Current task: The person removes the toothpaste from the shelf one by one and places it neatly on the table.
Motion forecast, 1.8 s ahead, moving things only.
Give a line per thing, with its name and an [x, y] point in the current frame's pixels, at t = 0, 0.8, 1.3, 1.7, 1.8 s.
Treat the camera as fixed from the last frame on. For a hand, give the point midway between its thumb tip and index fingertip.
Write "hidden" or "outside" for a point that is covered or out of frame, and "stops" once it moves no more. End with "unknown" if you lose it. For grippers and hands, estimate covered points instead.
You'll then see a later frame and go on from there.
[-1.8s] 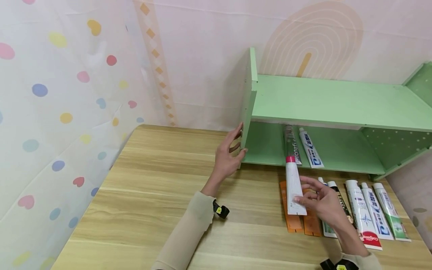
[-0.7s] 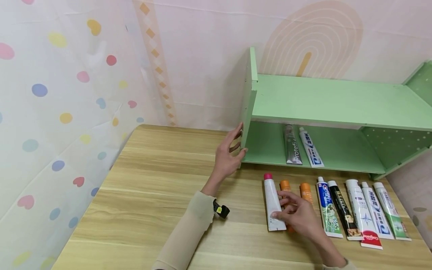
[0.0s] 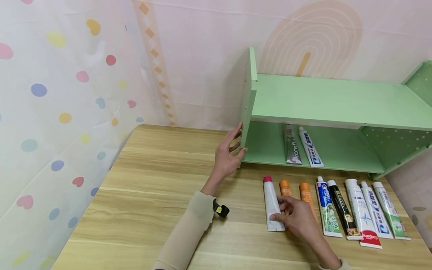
right hand: [263, 206] [268, 203] [275, 189] [282, 178] unknown

